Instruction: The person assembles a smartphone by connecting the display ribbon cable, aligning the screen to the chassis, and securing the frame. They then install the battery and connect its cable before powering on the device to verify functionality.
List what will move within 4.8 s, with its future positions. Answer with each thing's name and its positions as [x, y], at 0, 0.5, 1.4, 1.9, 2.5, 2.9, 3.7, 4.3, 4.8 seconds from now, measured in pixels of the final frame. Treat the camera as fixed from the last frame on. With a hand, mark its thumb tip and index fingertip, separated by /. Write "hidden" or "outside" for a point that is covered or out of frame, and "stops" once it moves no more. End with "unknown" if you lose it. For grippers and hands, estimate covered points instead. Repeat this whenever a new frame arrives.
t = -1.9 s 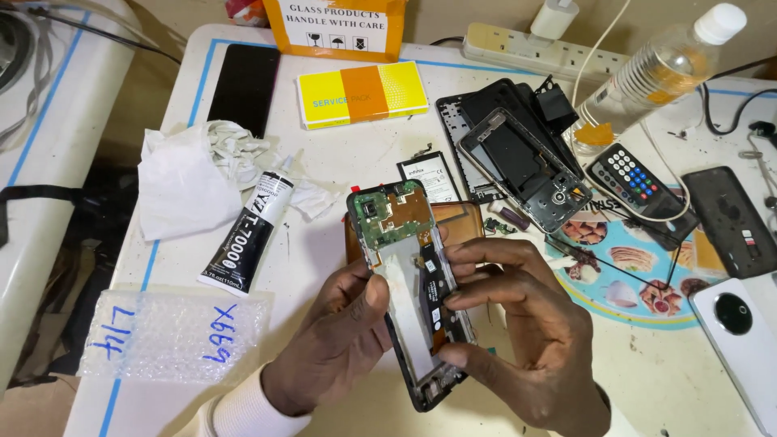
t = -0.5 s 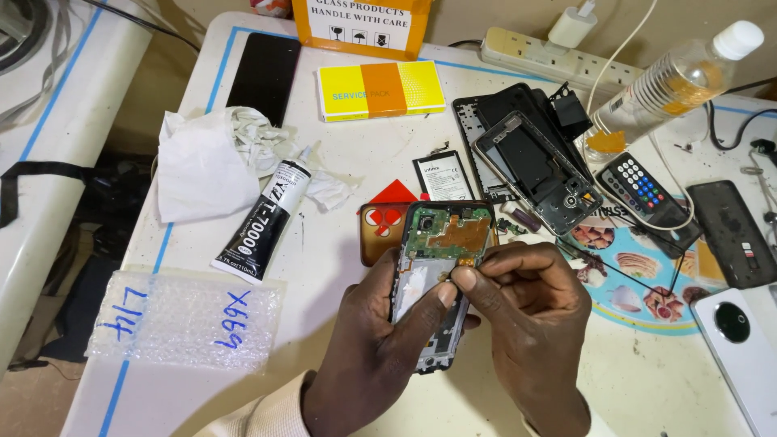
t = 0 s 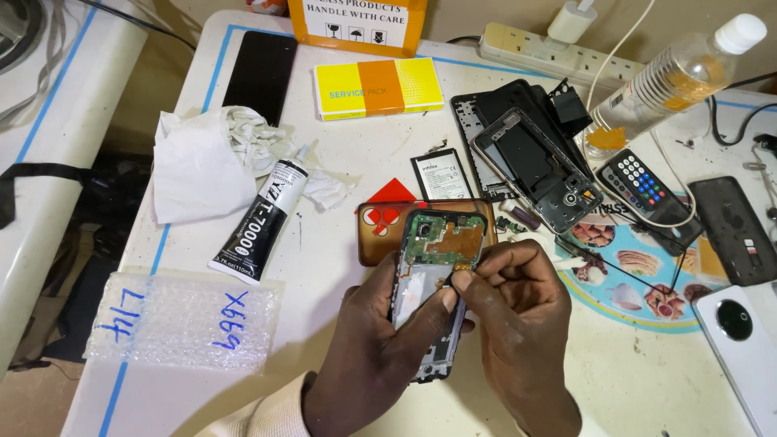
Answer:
opened smartphone with exposed circuit board: [433, 291] [430, 288] [436, 291] [418, 285] [427, 291] [429, 290] [433, 291] [418, 283] [433, 290]
left hand: [452, 294]/[454, 266] [450, 296]/[453, 263] [451, 296]/[459, 261] [437, 278]/[447, 270] [445, 279]/[455, 270] [442, 279]/[456, 262] [445, 290]/[453, 246] [430, 272]/[440, 245] [446, 307]/[458, 239]
right hand: [461, 277]/[488, 278] [461, 279]/[481, 261] [465, 278]/[480, 261] [454, 287]/[469, 248] [460, 280]/[478, 261] [461, 278]/[482, 260] [463, 263]/[484, 255] [448, 279]/[468, 244] [460, 266]/[483, 255]

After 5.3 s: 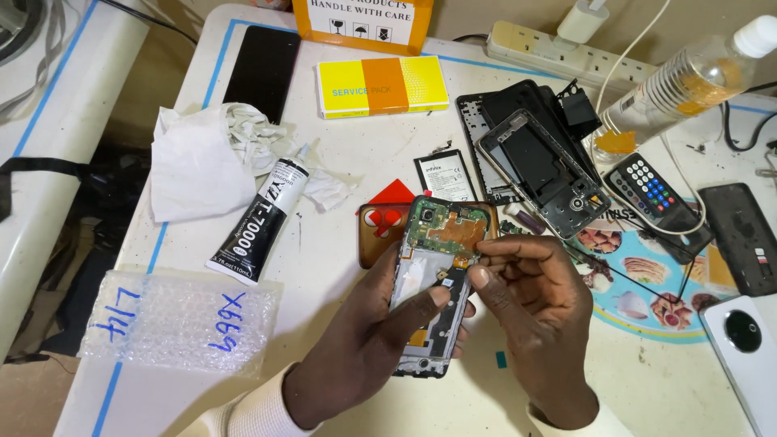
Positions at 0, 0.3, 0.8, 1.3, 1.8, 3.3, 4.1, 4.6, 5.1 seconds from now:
opened smartphone with exposed circuit board: [435, 285] [430, 286] [438, 286] [431, 287] [434, 295] [421, 291] [441, 291] [428, 273] [376, 237]
left hand: [445, 289]/[458, 249] [439, 279]/[452, 253] [442, 285]/[452, 277] [439, 281]/[451, 276] [441, 285]/[452, 274] [433, 266]/[442, 255] [457, 337]/[459, 242] [437, 286]/[438, 226] [380, 228]/[393, 200]
right hand: [478, 273]/[488, 248] [462, 284]/[486, 256] [449, 288]/[490, 267] [458, 276]/[483, 261] [459, 270]/[475, 263] [442, 287]/[461, 227] [458, 267]/[463, 266] [479, 261]/[465, 235] [419, 321]/[431, 275]

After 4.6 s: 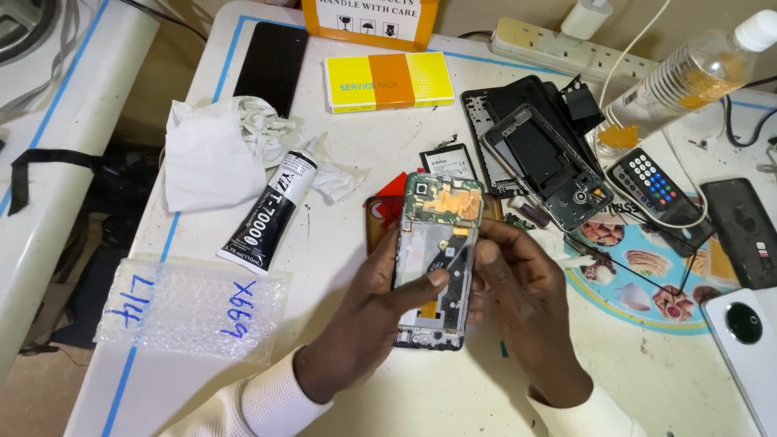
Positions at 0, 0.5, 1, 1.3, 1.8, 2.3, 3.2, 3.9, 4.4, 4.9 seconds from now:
opened smartphone with exposed circuit board: [436, 262] [386, 226] [459, 256] [455, 357] [441, 316] [432, 327] [418, 271] [402, 244] [459, 261] [438, 209]
left hand: [446, 273]/[446, 217] [390, 217]/[402, 191] [354, 191]/[447, 206] [472, 305]/[523, 299] [436, 246]/[479, 250] [425, 249]/[448, 265] [441, 267]/[471, 212] [407, 265]/[435, 214] [429, 272]/[477, 230] [438, 251]/[455, 198]
right hand: [486, 251]/[472, 227] [428, 307]/[440, 263] [549, 247]/[543, 218] [491, 283]/[485, 262] [503, 264]/[499, 268] [487, 271]/[484, 273] [461, 309]/[471, 288] [458, 301]/[462, 280] [534, 270]/[508, 272] [457, 293]/[471, 256]

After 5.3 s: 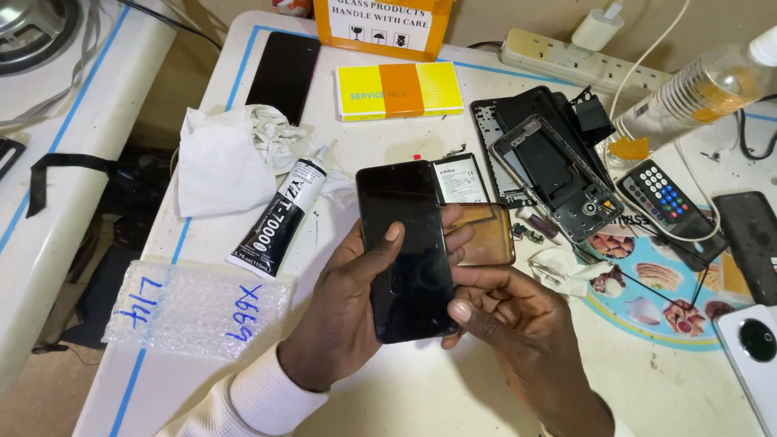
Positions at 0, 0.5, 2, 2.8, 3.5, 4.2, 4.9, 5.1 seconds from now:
opened smartphone with exposed circuit board: [406, 251] [391, 248] [371, 250] [353, 234] [386, 231] [395, 234] [407, 240] [407, 242]
white-labelled Infinix phone battery: [463, 185] [463, 185] [463, 185] [463, 185] [471, 123] [434, 262] [416, 257] [414, 259]
left hand: [402, 229]/[430, 198] [386, 227]/[409, 202] [378, 217]/[414, 199] [350, 190]/[391, 186] [405, 253]/[410, 190] [389, 228]/[405, 200] [349, 204]/[428, 194] [401, 231]/[421, 197]
right hand: [455, 313]/[449, 273] [425, 320]/[436, 286] [505, 308]/[512, 288] [521, 192]/[520, 187] [472, 127]/[501, 109] [459, 283]/[463, 228] [428, 309]/[447, 222] [420, 311]/[437, 234]

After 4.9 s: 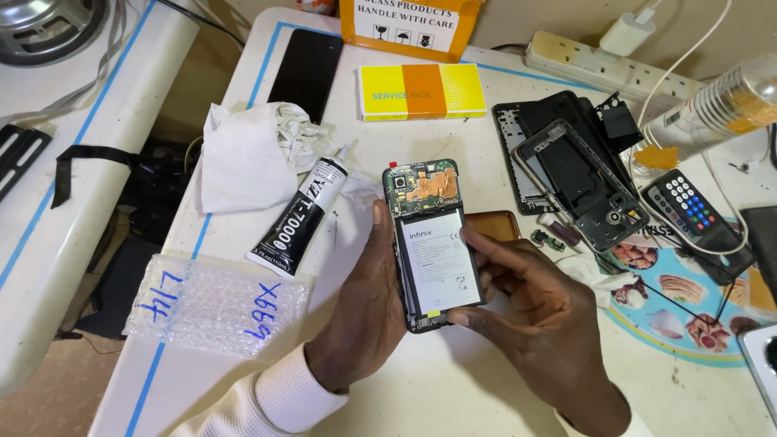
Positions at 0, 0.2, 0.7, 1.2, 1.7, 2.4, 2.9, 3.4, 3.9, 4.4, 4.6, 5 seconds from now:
opened smartphone with exposed circuit board: [432, 245] [433, 247] [431, 246] [432, 248] [448, 256] [469, 280] [475, 287] [471, 286] [468, 288] stops
white-labelled Infinix phone battery: [439, 262] [438, 264] [438, 261] [440, 262] [452, 274] [466, 302] [465, 310] [471, 314] [470, 313] stops
left hand: [378, 207]/[455, 199] [429, 236]/[447, 202] [436, 242]/[448, 204] [444, 253]/[464, 217] [460, 271]/[465, 217] [491, 287]/[492, 234] [491, 303]/[491, 260] [472, 285]/[482, 269] [468, 275]/[481, 245] [467, 276]/[477, 253] [467, 274]/[476, 255] [474, 280]/[476, 266]
right hand: [452, 315]/[473, 228] [444, 317]/[464, 240] [461, 309]/[470, 248] [472, 307]/[457, 263] [481, 290]/[489, 268] [499, 289]/[502, 256] [486, 288]/[493, 286] [485, 290]/[496, 286] [493, 283]/[500, 274] [490, 278]/[503, 272] [489, 284]/[503, 271] [487, 277]/[505, 275]

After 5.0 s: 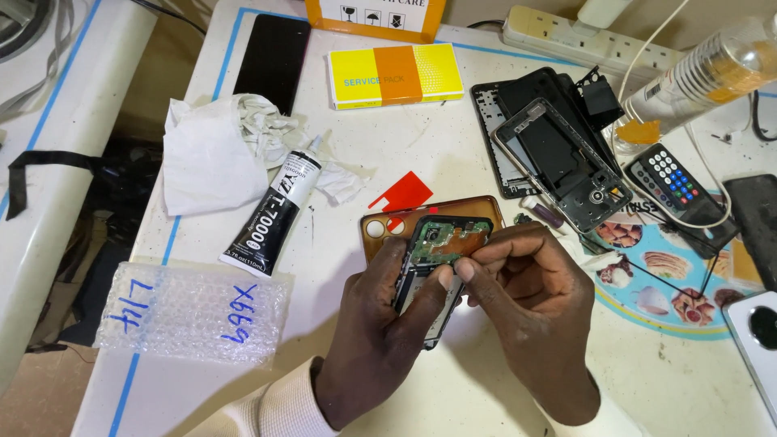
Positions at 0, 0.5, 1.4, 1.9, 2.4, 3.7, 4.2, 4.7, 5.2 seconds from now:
left hand: [445, 271]/[448, 255] [442, 274]/[461, 243] [430, 261]/[448, 227] [430, 268]/[440, 246] [436, 269]/[450, 263] [427, 273]/[457, 224] [429, 263]/[461, 219] [425, 268]/[455, 226] [417, 268]/[451, 227]
right hand: [462, 266]/[481, 263] [461, 266]/[491, 262] [458, 269]/[471, 259] [455, 268]/[470, 262] [457, 264]/[471, 261] [449, 281]/[444, 274] [455, 275]/[457, 265] [456, 273]/[459, 262] [454, 271]/[475, 261]

